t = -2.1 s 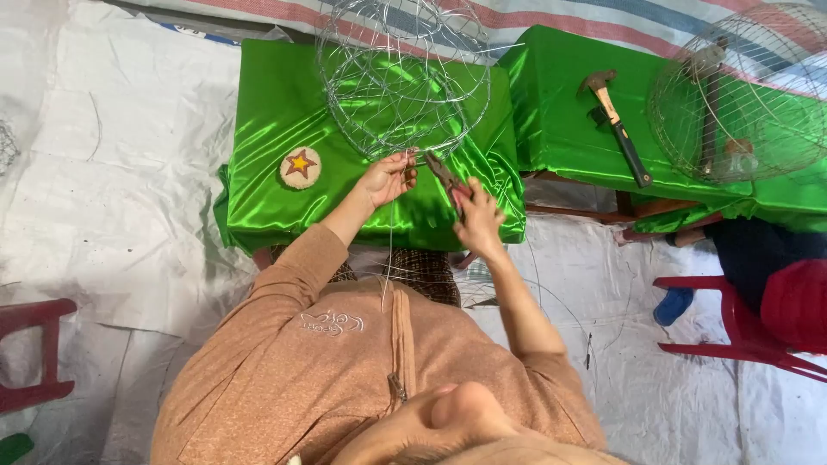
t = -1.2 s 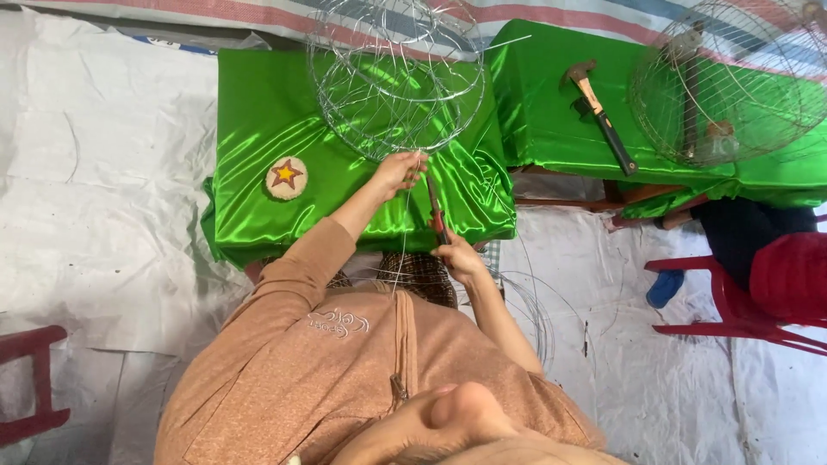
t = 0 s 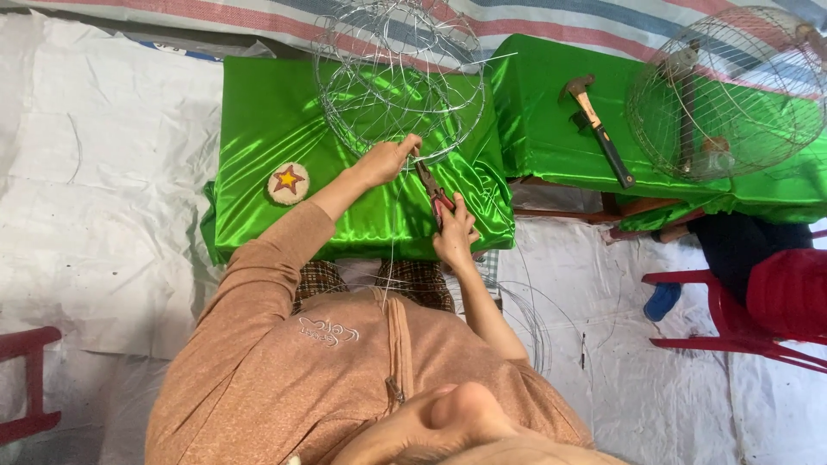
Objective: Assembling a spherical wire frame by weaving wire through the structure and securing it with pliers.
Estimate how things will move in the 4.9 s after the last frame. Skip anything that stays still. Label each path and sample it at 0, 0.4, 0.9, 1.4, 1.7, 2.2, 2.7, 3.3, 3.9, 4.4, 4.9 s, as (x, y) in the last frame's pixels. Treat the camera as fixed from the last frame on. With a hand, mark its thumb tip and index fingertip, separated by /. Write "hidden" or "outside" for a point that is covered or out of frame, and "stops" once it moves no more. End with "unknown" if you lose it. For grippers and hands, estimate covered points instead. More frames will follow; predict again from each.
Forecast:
red-handled pliers: (434, 192) (458, 168) (444, 150) (436, 150) (455, 179) (416, 206) (406, 200) (397, 209) (392, 204) (393, 193) (393, 196)
left hand: (415, 143)/(416, 160) (393, 167)/(392, 162) (410, 159)/(413, 160) (403, 162)/(405, 164) (405, 162)/(411, 160) (406, 163)/(416, 158) (404, 163)/(417, 161) (404, 194)/(405, 186) (379, 151)/(391, 142) (384, 167)/(402, 140) (391, 178)/(409, 161)
right hand: (435, 238)/(438, 205) (477, 187)/(467, 171) (456, 151)/(453, 126) (448, 148)/(447, 123) (470, 229)/(467, 196) (425, 250)/(400, 213) (410, 246)/(394, 200) (395, 249)/(387, 221) (390, 245)/(386, 219) (389, 235)/(386, 209) (393, 239)/(387, 209)

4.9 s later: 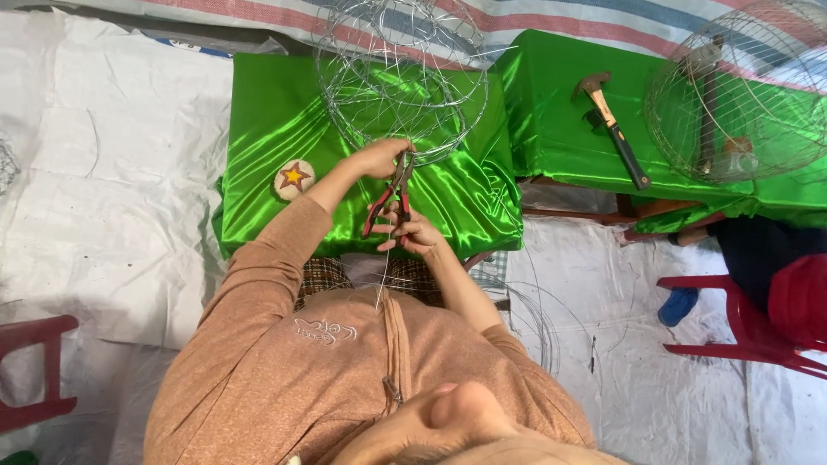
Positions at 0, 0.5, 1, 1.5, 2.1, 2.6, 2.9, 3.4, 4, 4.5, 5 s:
red-handled pliers: (395, 192) (395, 197) (398, 201) (400, 202) (402, 203) (399, 204) (401, 203) (414, 199) (457, 169) (451, 190) (451, 190)
left hand: (393, 174)/(412, 157) (413, 187)/(412, 157) (416, 184)/(412, 162) (413, 184)/(411, 166) (412, 183)/(410, 165) (415, 183)/(415, 159) (413, 182)/(421, 136) (410, 177)/(414, 141) (410, 141)/(414, 136) (413, 144)/(406, 149) (398, 151)/(399, 156)
right hand: (395, 235)/(389, 205) (398, 236)/(393, 205) (399, 233)/(396, 204) (401, 228)/(398, 206) (396, 226)/(395, 214) (399, 235)/(392, 198) (401, 240)/(393, 202) (413, 239)/(404, 208) (446, 193)/(460, 177) (413, 114)/(427, 100) (410, 63)/(408, 78)

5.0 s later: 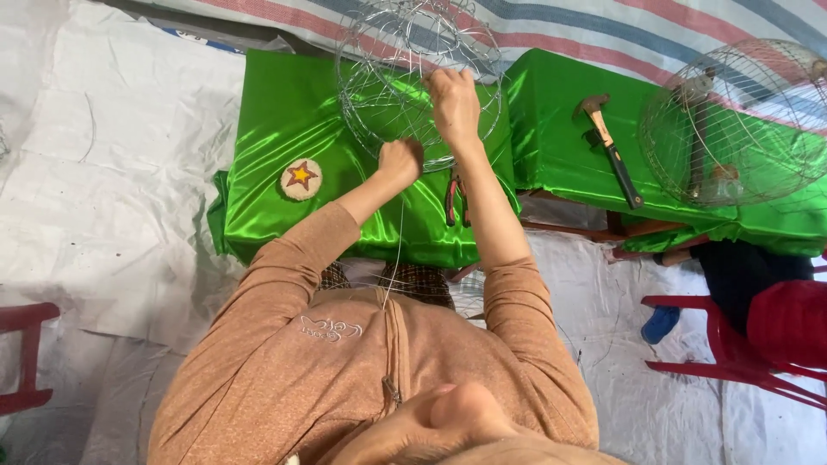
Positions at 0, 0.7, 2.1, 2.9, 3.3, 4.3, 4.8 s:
left hand: (408, 157)/(409, 162) (416, 154)/(412, 137) (419, 117)/(424, 101) (428, 120)/(427, 125) (426, 118)/(422, 124) (434, 135)/(434, 142) (434, 143)/(433, 144)
right hand: (432, 73)/(427, 87) (427, 90)/(424, 99) (439, 77)/(440, 76) (439, 79)/(442, 88) (433, 75)/(439, 78) (450, 100)/(450, 91) (427, 66)/(422, 55)

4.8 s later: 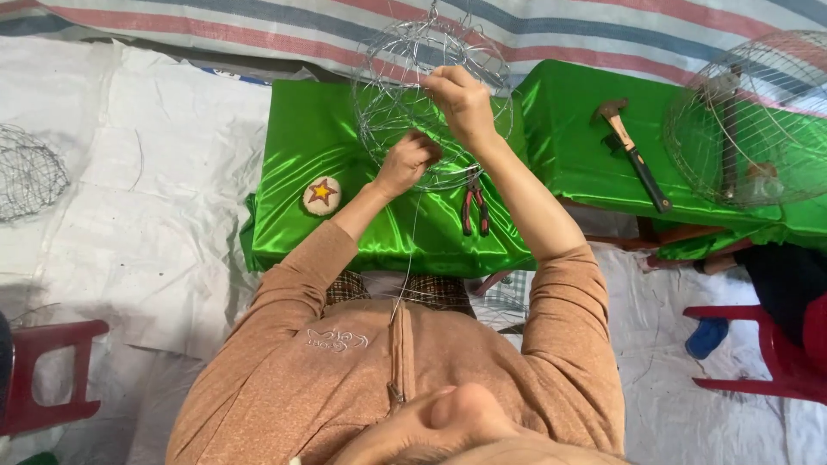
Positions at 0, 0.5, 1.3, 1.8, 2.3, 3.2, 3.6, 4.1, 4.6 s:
left hand: (440, 158)/(440, 159) (442, 163)/(439, 163) (436, 140)/(433, 143) (436, 143)/(431, 142) (442, 147)/(445, 137) (433, 154)/(433, 144) (439, 156)/(438, 142) (436, 164)/(434, 153) (444, 153)/(445, 150)
right hand: (428, 87)/(423, 77) (432, 92)/(434, 90) (440, 164)/(450, 144) (442, 164)/(442, 173) (455, 205)/(450, 206) (436, 167)/(440, 154) (433, 162)/(436, 158) (448, 172)/(437, 167) (454, 166)/(447, 174)

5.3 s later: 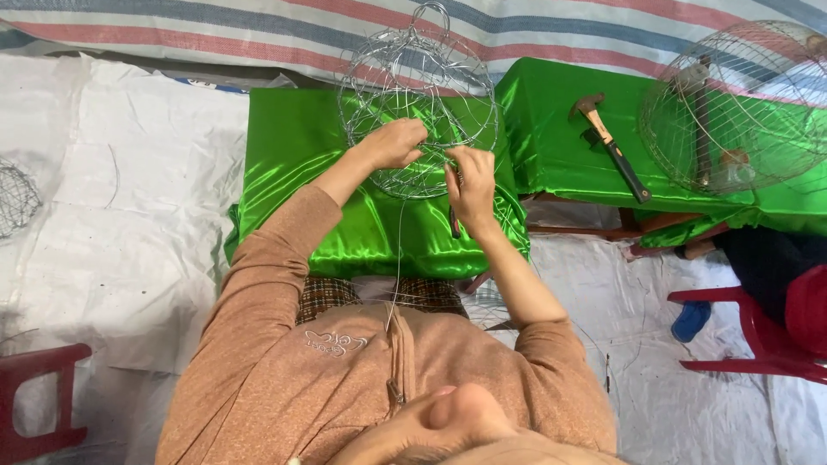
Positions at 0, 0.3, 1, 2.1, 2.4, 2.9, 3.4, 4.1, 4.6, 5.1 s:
round silver wire frame: (419, 111) (419, 115) (417, 111) (415, 108) (413, 107) (410, 103) (412, 104) (408, 98) (406, 90) (404, 90)
left hand: (420, 155)/(422, 146) (418, 153)/(418, 145) (426, 154)/(421, 152) (421, 138)/(420, 145) (418, 137)/(410, 119) (417, 130)/(415, 95) (412, 130)/(414, 89) (414, 114)/(430, 64) (409, 96)/(412, 45) (395, 165)/(402, 158)
right hand: (446, 163)/(444, 150) (427, 167)/(435, 147) (413, 105)/(415, 121) (414, 95)/(406, 82) (422, 107)/(412, 76) (401, 85)/(403, 80) (402, 69)/(409, 82) (442, 118)/(442, 118) (399, 153)/(405, 152) (402, 149)/(406, 138)

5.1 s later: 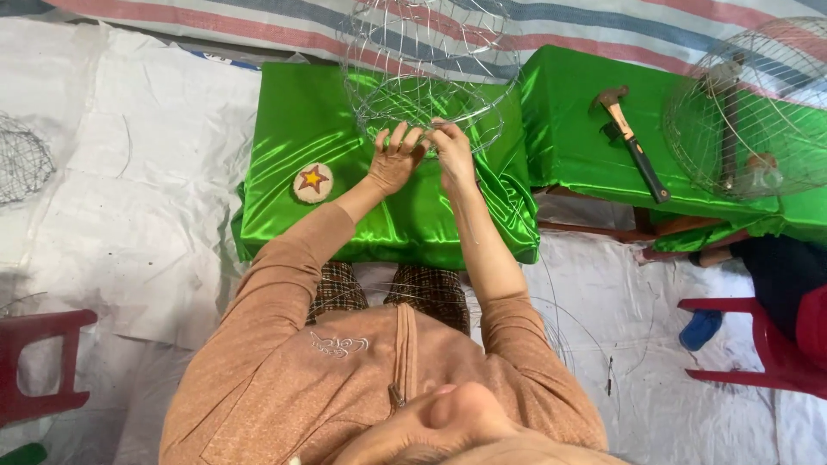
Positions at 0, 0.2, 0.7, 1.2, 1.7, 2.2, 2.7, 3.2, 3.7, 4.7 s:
round silver wire frame: (432, 70) (429, 68) (410, 76) (408, 75) (404, 72) (401, 73) (402, 81) (403, 66) (412, 64) (412, 58)
left hand: (417, 148)/(424, 141) (430, 148)/(431, 150) (426, 158)/(429, 156) (427, 157)/(421, 157) (419, 157)/(424, 156) (419, 165)/(427, 155) (419, 169)/(416, 174) (413, 142)/(414, 146) (427, 130)/(422, 135) (414, 114)/(407, 127)
right hand: (425, 131)/(430, 120) (429, 127)/(433, 111) (434, 128)/(433, 120) (427, 125)/(427, 112) (459, 26)/outside (450, 25)/(433, 11) (431, 52)/outside (438, 58)/(442, 51) (426, 146)/(432, 130) (420, 133)/(433, 127)

